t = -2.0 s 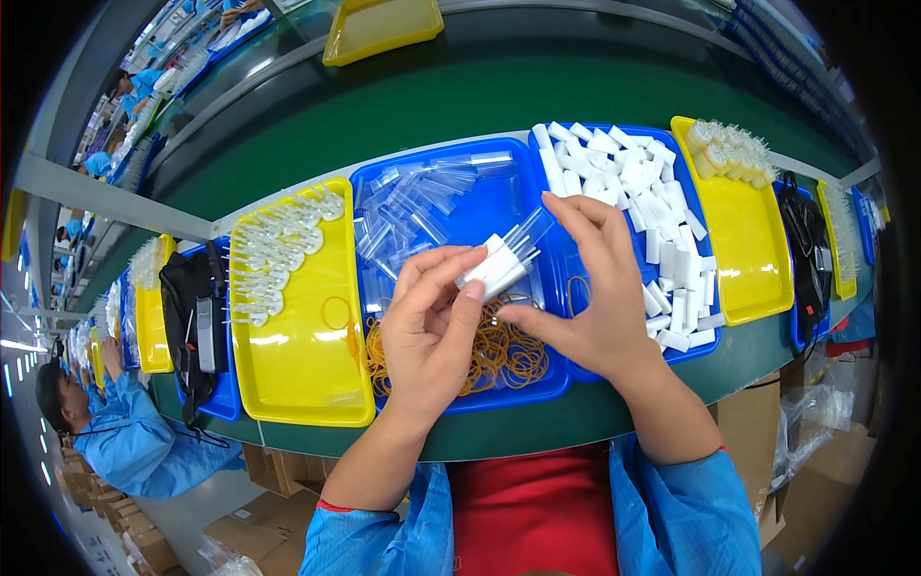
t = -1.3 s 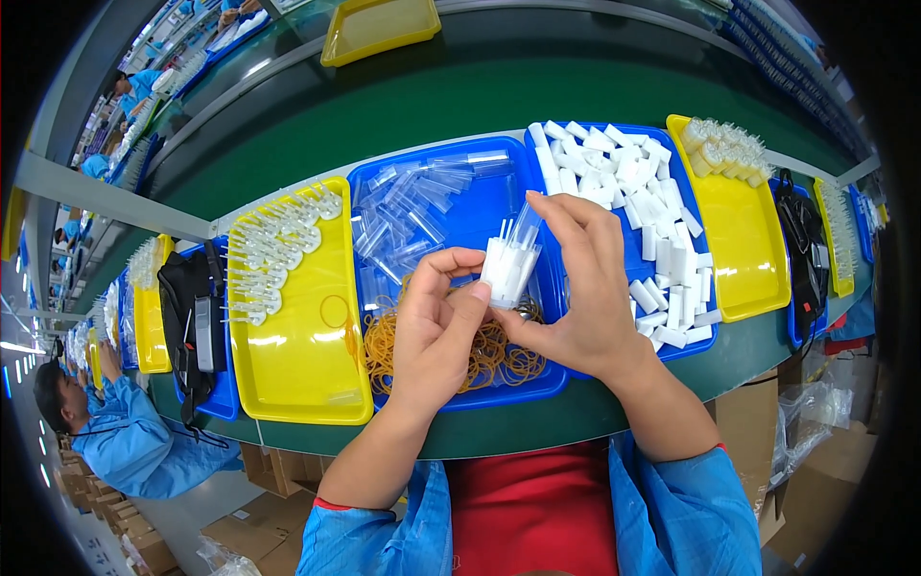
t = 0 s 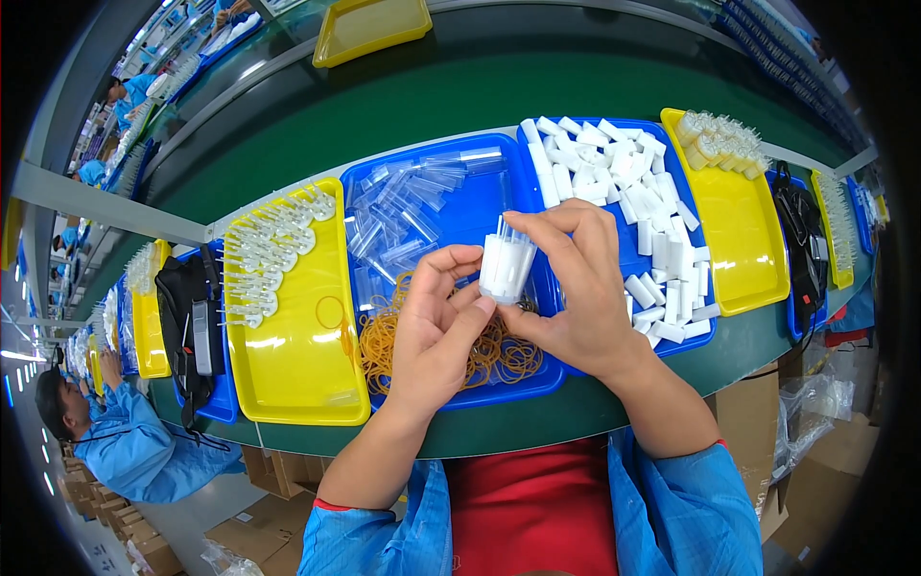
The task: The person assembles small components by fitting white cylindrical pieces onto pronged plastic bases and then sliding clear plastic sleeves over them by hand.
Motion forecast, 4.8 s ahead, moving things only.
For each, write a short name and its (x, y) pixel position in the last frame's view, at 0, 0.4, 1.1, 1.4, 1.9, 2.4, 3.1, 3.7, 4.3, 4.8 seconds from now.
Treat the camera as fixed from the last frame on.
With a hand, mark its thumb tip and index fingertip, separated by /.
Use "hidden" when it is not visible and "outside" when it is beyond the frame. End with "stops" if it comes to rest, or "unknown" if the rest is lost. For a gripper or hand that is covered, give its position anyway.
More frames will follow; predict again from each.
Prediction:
white pronged base with white cylinders: (505, 268) (506, 267) (499, 267) (414, 236) (448, 243) (476, 259) (492, 268) (492, 269) (493, 269) (498, 274)
clear plastic sleeve: (512, 248) (513, 264) (506, 267) hidden hidden hidden hidden hidden hidden hidden
clear plastic sleeve: hidden hidden hidden hidden hidden (573, 238) (562, 241) (568, 237) (561, 242) (547, 257)
left hand: (488, 302)/(474, 248) (490, 301)/(473, 248) (478, 285)/(481, 245) (413, 264)/(393, 224) (431, 271)/(420, 227) (458, 287)/(453, 239) (477, 296)/(486, 259) (476, 298)/(488, 261) stops
right hand: (513, 297)/(512, 224) (511, 297)/(511, 235) (505, 298)/(510, 225) (517, 247)/(500, 215) (521, 264)/(508, 246) (564, 248)/(561, 202) (570, 239)/(559, 213) (578, 231)/(566, 217) (574, 237)/(562, 224) (560, 250)/(549, 239)

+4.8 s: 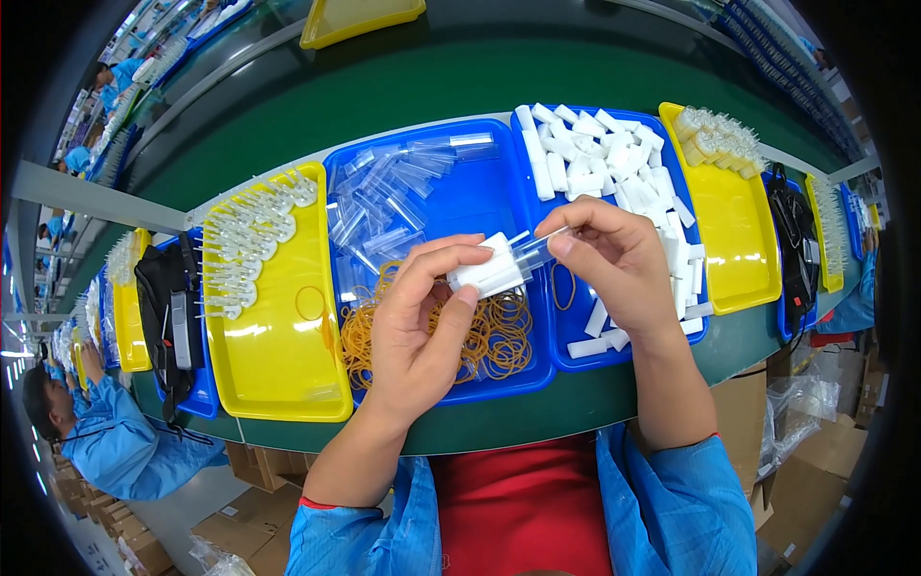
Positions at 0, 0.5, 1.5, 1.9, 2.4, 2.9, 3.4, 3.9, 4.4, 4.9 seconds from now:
white pronged base with white cylinders: (488, 266) (480, 273) (472, 272) (465, 268) (474, 264) (466, 260) (455, 261) (456, 260) (456, 262) (467, 265)
clear plastic sleeve: (540, 249) (523, 256) (521, 257) (519, 252) (526, 250) (514, 253) (508, 251) (506, 253) (507, 254) (515, 252)
left hand: (468, 291)/(484, 253) (488, 292)/(485, 252) (484, 284)/(477, 256) (479, 278)/(472, 248) (488, 277)/(480, 247) (471, 279)/(463, 252) (468, 274)/(461, 249) (470, 273)/(463, 249) (474, 278)/(459, 253) (466, 280)/(463, 262)
right hand: (554, 243)/(543, 230) (547, 249)/(532, 234) (535, 257)/(524, 235) (534, 255)/(523, 233) (545, 255)/(533, 232) (527, 262)/(519, 238) (525, 255)/(514, 233) (527, 255)/(513, 234) (521, 258)/(513, 233) (522, 255)/(514, 226)

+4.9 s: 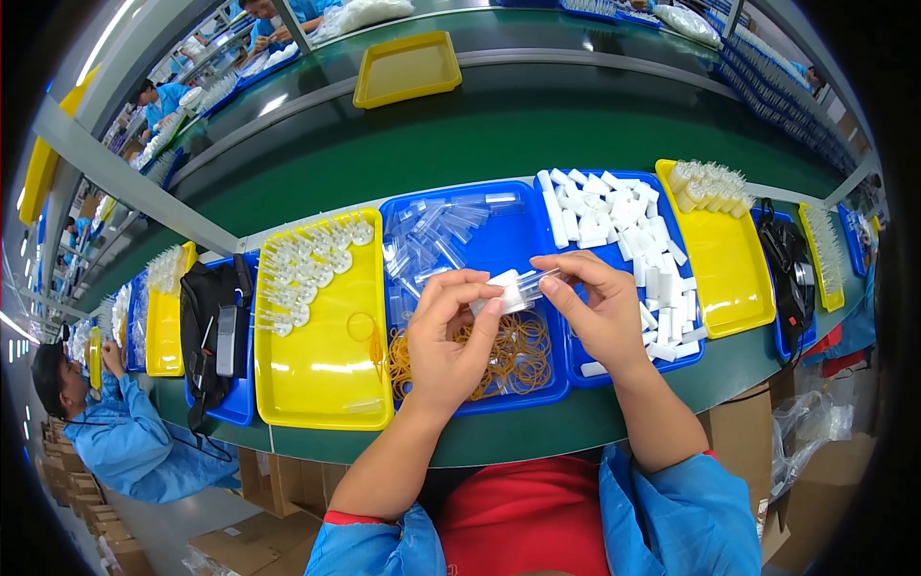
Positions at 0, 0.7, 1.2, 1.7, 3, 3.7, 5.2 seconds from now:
clear plastic sleeve: (537, 284) (534, 290) (534, 291) (531, 291) (528, 288) (519, 277) (531, 277)
right hand: (542, 285)/(536, 263) (544, 292)/(539, 272) (545, 294)/(539, 274) (544, 291)/(534, 274) (545, 285)/(549, 267) (521, 317)/(534, 246) (519, 321)/(533, 242)

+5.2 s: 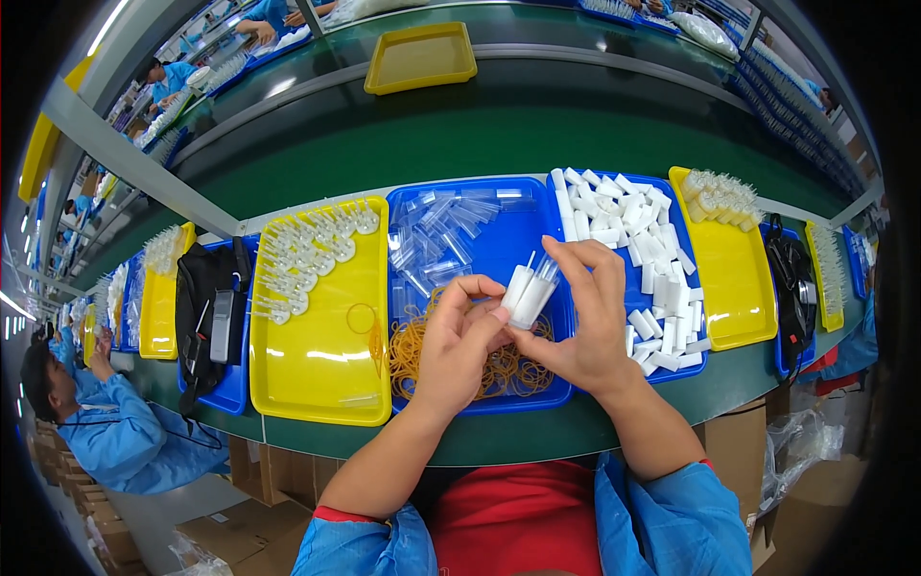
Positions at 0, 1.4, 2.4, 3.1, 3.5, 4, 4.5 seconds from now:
white pronged base with white cylinders: (527, 297) (524, 288) (529, 290) (521, 293) (516, 290) (421, 249) (463, 259)
clear plastic sleeve: (543, 278) (534, 286) (537, 288) (528, 294) (525, 289) hidden hidden
right hand: (526, 322)/(548, 243) (529, 314)/(542, 251) (532, 318)/(543, 261) (523, 323)/(538, 266) (521, 320)/(535, 261) (467, 275)/(455, 250) (506, 307)/(500, 289)

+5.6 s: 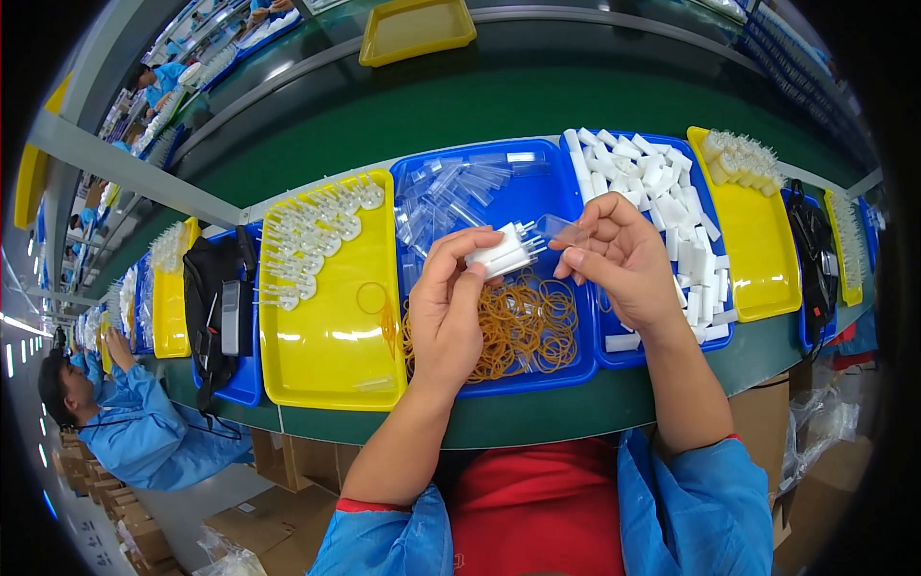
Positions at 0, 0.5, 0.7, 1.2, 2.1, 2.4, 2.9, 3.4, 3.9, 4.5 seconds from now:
clear plastic sleeve: (563, 230) (569, 238) (571, 237) (571, 235) (553, 254) (544, 251) (546, 251) (544, 253) (550, 259) (546, 250)
left hand: (477, 267)/(497, 240) (479, 270)/(496, 244) (479, 270)/(496, 244) (481, 271)/(501, 247) (523, 280)/(517, 246) (516, 275)/(507, 247) (511, 272)/(504, 252) (506, 269)/(499, 248) (518, 276)/(508, 252) (515, 270)/(507, 250)
right hand: (572, 256)/(583, 229) (578, 238)/(569, 224) (582, 237)/(576, 215) (584, 239)/(582, 212) (572, 255)/(570, 229) (570, 261)/(562, 228) (565, 260)/(561, 231) (561, 263)/(560, 235) (569, 267)/(568, 238) (565, 260)/(564, 226)

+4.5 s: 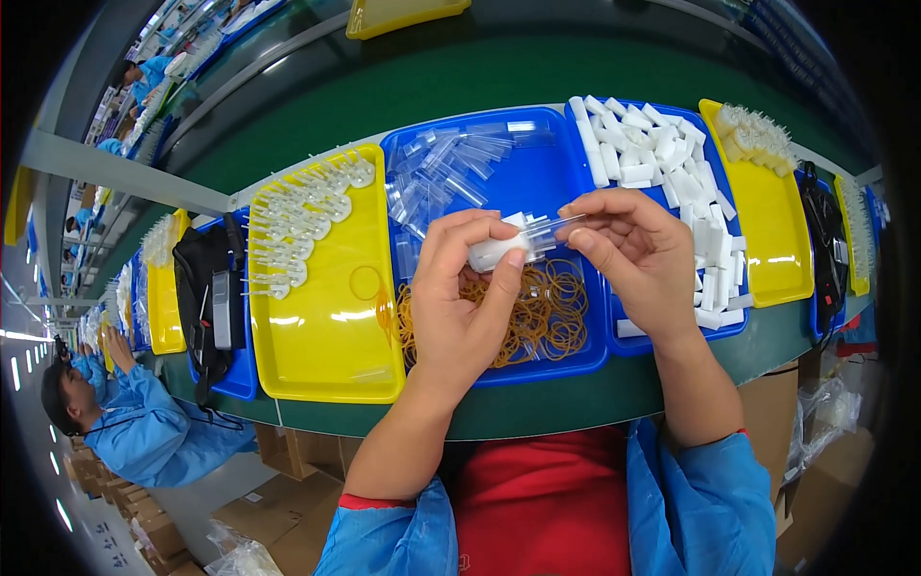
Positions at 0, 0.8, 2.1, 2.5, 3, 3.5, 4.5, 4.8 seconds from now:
white pronged base with white cylinders: (499, 245) (499, 252) (505, 253) (506, 252) (511, 254) (511, 253) (533, 261) (537, 267)
clear plastic sleeve: (553, 230) (556, 238) (554, 235) (553, 234) (558, 237) (556, 233) (542, 223) (565, 245)
left hand: (518, 254)/(509, 231) (519, 259)/(508, 237) (523, 263)/(514, 238) (523, 263)/(514, 238) (525, 265)/(517, 239) (524, 261)/(518, 239) (534, 275)/(507, 246) (535, 283)/(524, 250)
right hand: (574, 242)/(572, 204) (576, 246)/(570, 212) (575, 242)/(571, 210) (576, 231)/(567, 208) (574, 243)/(571, 213) (578, 230)/(571, 205) (535, 291)/(557, 198) (573, 261)/(578, 219)

